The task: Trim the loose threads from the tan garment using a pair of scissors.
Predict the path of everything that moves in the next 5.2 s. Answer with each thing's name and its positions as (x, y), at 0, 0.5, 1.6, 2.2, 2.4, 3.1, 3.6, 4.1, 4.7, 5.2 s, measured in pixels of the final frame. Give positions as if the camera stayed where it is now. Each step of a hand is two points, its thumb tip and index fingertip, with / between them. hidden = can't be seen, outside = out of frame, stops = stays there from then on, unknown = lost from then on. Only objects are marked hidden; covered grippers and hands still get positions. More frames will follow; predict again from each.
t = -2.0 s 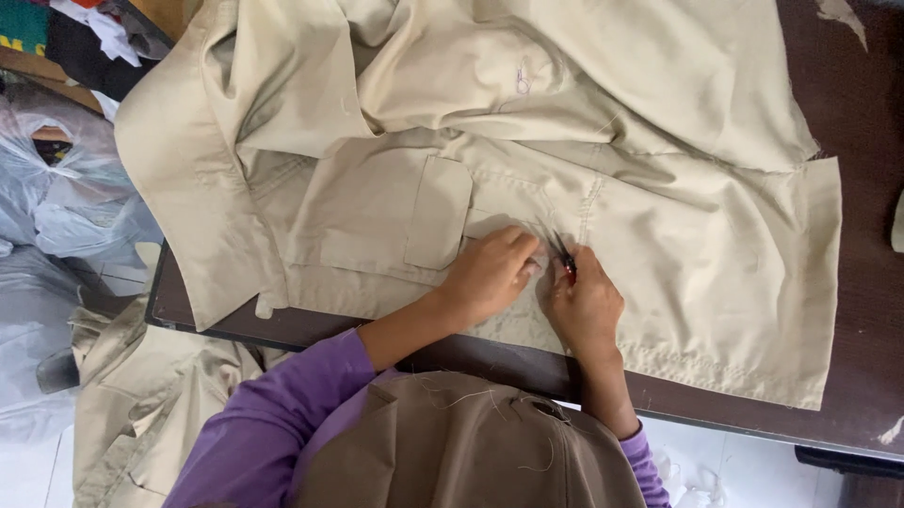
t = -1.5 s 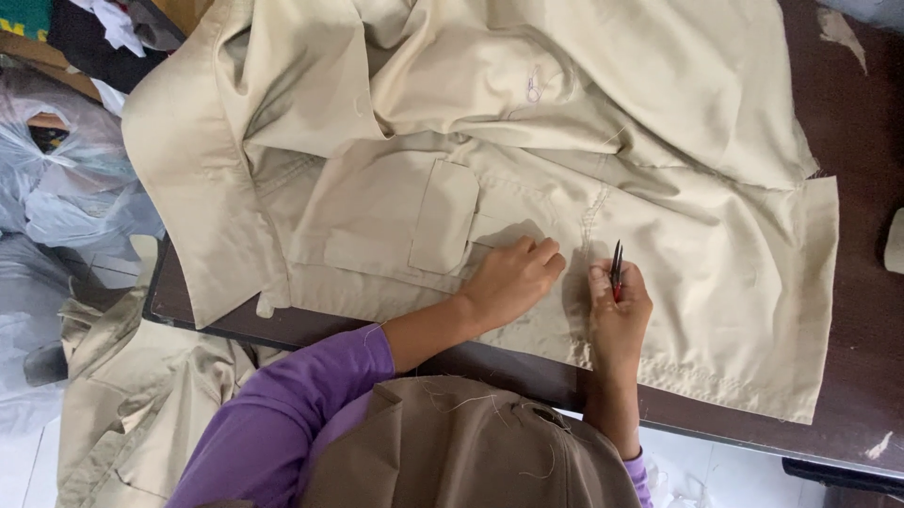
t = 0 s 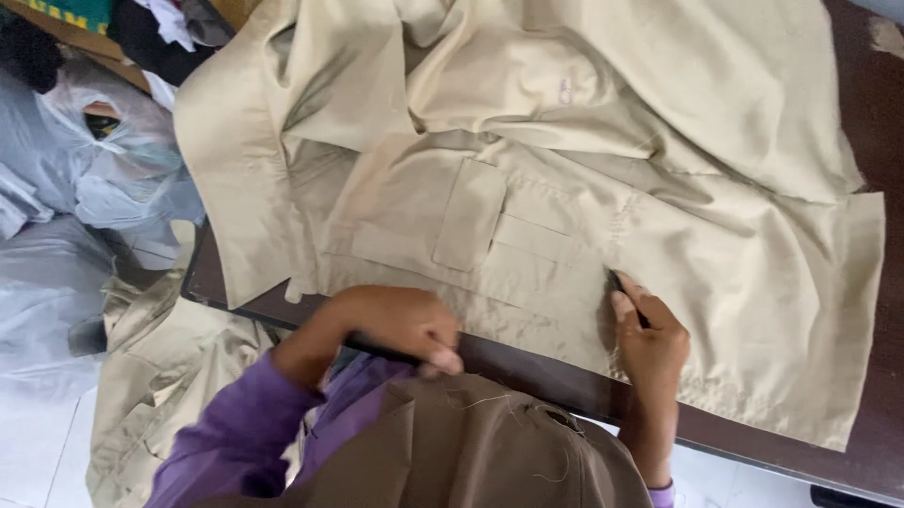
tan jacket: (534, 144) (534, 155) (532, 173) (532, 173) (532, 173) (593, 186) (581, 186) (598, 183) (567, 168) (558, 162)
red and black thread snips: (621, 289) (645, 257) (475, 281) (471, 276) (554, 239) (720, 172) (666, 153) (689, 232) (671, 177) (530, 312)
left hand: (458, 373)/(424, 375) (408, 179)/(420, 158) (459, 268)/(454, 262) (455, 269)/(448, 269) (462, 303)/(455, 301) (574, 137)/(596, 103) (520, 203)/(512, 197) (494, 260)/(497, 256) (488, 259)/(492, 256) (505, 276)/(517, 279)
right hand: (607, 288)/(622, 275) (640, 261)/(656, 230) (482, 292)/(487, 285) (489, 284)/(488, 286) (539, 237)/(547, 210) (708, 157)/(691, 155) (644, 153)/(658, 153) (662, 224)/(657, 226) (650, 183)/(649, 184) (511, 308)/(510, 296)

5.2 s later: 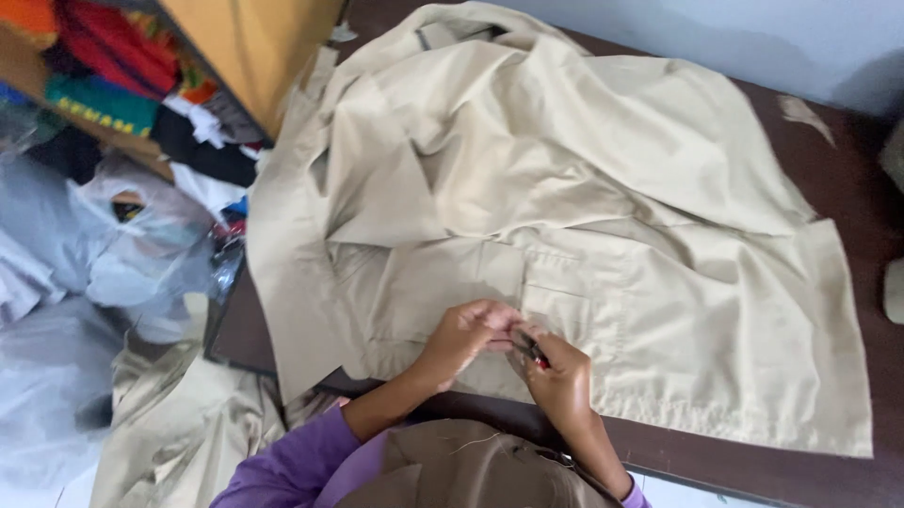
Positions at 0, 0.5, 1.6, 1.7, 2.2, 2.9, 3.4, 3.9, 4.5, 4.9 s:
red and black thread snips: (534, 350) (559, 358) (543, 346) (540, 343) (587, 273) (500, 255) (498, 253) (494, 250) (530, 246) (566, 287)
left hand: (509, 318)/(519, 321) (316, 451)/(303, 472) (404, 217)/(427, 215) (408, 230)/(426, 222) (534, 302)/(516, 266) (486, 265)/(472, 248) (483, 266)/(474, 245) (483, 266)/(473, 245) (479, 226)/(478, 231) (439, 275)/(438, 269)
right hand: (516, 348)/(515, 337) (536, 356)/(532, 333) (531, 339)/(526, 317) (531, 339)/(524, 318) (567, 264)/(559, 256) (509, 264)/(503, 256) (505, 260)/(505, 265) (501, 258)/(498, 253) (528, 252)/(534, 232) (542, 287)/(542, 272)

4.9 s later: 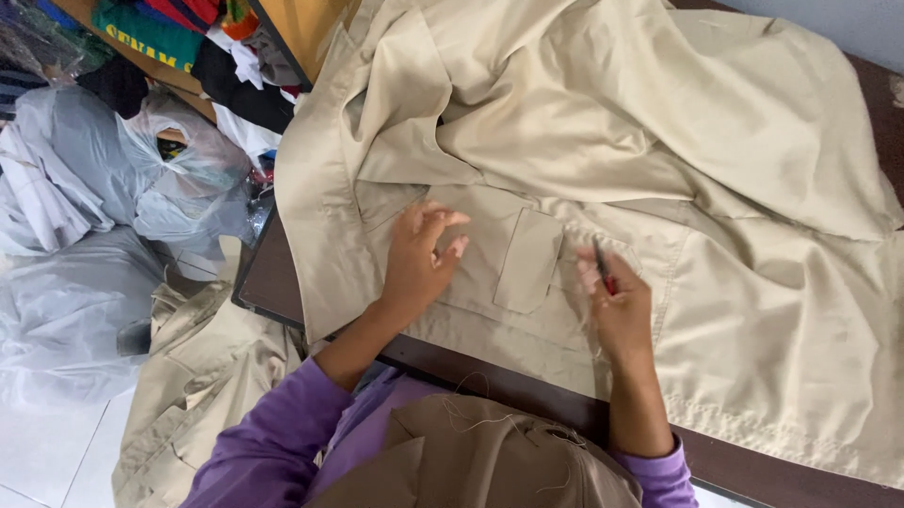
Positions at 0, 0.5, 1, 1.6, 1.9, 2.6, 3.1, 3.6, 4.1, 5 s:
tan jacket: (586, 195) (586, 195) (586, 195) (586, 195) (586, 195) (586, 195) (586, 195) (597, 191) (594, 194) (660, 220)
red and black thread snips: (603, 267) (555, 293) (525, 288) (516, 279) (515, 296) (588, 293) (617, 266) (586, 246) (591, 255) (741, 345)
left hand: (468, 238)/(467, 232) (497, 277)/(493, 277) (497, 278)/(495, 276) (497, 281)/(494, 280) (497, 283)/(494, 281) (412, 366)/(387, 384) (561, 296)/(541, 265) (529, 278)/(514, 283) (477, 266)/(473, 265) (533, 309)/(546, 267)
right hand: (577, 263)/(579, 247) (537, 295)/(546, 268) (525, 298)/(528, 282) (524, 291)/(525, 292) (520, 309)/(524, 307) (573, 300)/(577, 276) (619, 269)/(622, 250) (578, 254)/(594, 230) (582, 260)/(596, 237) (725, 339)/(715, 319)

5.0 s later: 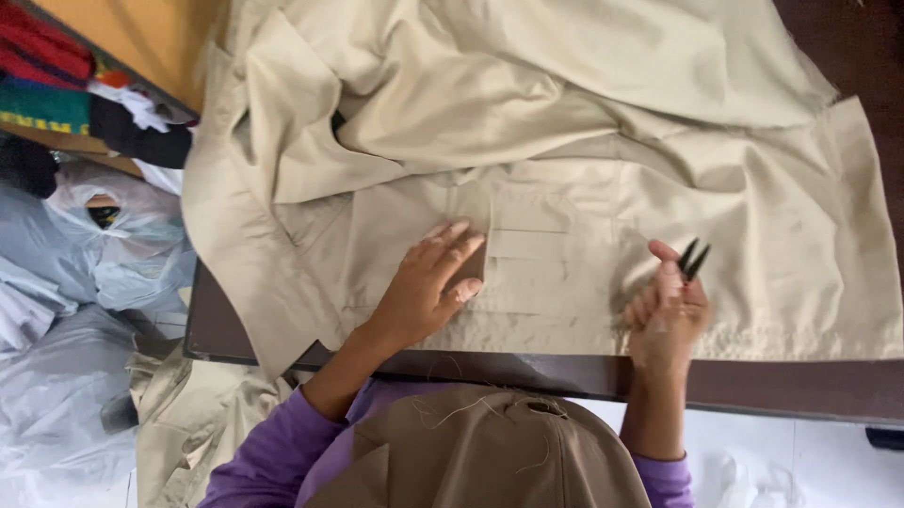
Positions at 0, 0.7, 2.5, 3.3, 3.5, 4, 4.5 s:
tan jacket: (530, 148) (530, 148) (530, 148) (534, 35) outside (432, 157) (433, 160)
red and black thread snips: (689, 265) (553, 376) outside outside outside (794, 363) (675, 238)
left hand: (476, 284)/(480, 238) (498, 292)/(501, 243) (347, 240)/(350, 211) outside outside (179, 276)/(173, 270) (453, 278)/(440, 212)
right hand: (673, 264)/(660, 245) (578, 381)/(553, 363) outside outside outside (754, 348)/(753, 346) (669, 237)/(671, 220)

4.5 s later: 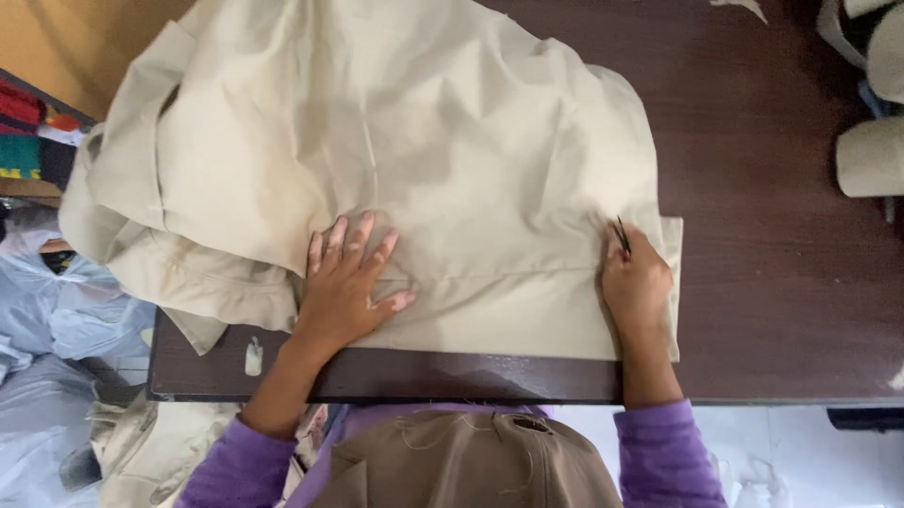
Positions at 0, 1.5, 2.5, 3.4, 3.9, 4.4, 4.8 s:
tan jacket: (388, 183) (355, 194) (355, 194) (355, 194) (394, 196) (388, 187) (398, 190)
red and black thread snips: (623, 240) (422, 261) (415, 271) (431, 303) (435, 309) stops
left hand: (418, 295)/(400, 232) (360, 293)/(352, 276) (222, 342)/(207, 325) (221, 399)/(250, 388) (260, 269)/(260, 269) (205, 363)/(223, 355) (239, 290)/(239, 295)
right hand: (618, 240)/(618, 224) (415, 267)/(400, 246) (391, 274)/(392, 261) (411, 306)/(403, 294) stops

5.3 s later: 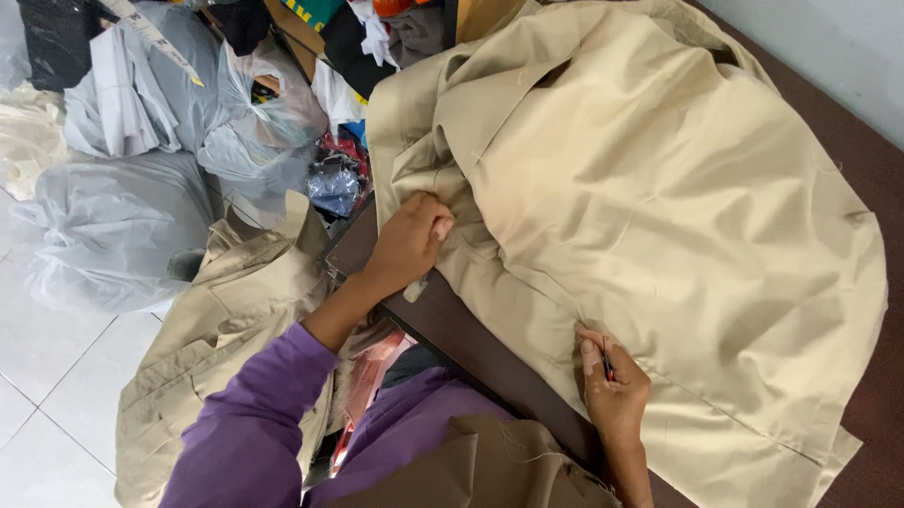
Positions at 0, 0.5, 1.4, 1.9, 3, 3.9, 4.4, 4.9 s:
red and black thread snips: (606, 361) (510, 298) (569, 323) (684, 403) (705, 426) (688, 388) (739, 493) outside
left hand: (440, 228)/(444, 227) (435, 214)/(438, 220) (347, 271)/(356, 294) (376, 308)/(370, 326) (653, 366)/(653, 362) (670, 361)/(675, 363) (707, 457)/(694, 450) (713, 403)/(723, 400)
right hand: (588, 345)/(579, 335) (503, 299)/(502, 267) (544, 325)/(550, 291) (657, 396)/(667, 368) (689, 431)/(716, 415) (685, 393)/(689, 394) (706, 459)/(730, 450) outside

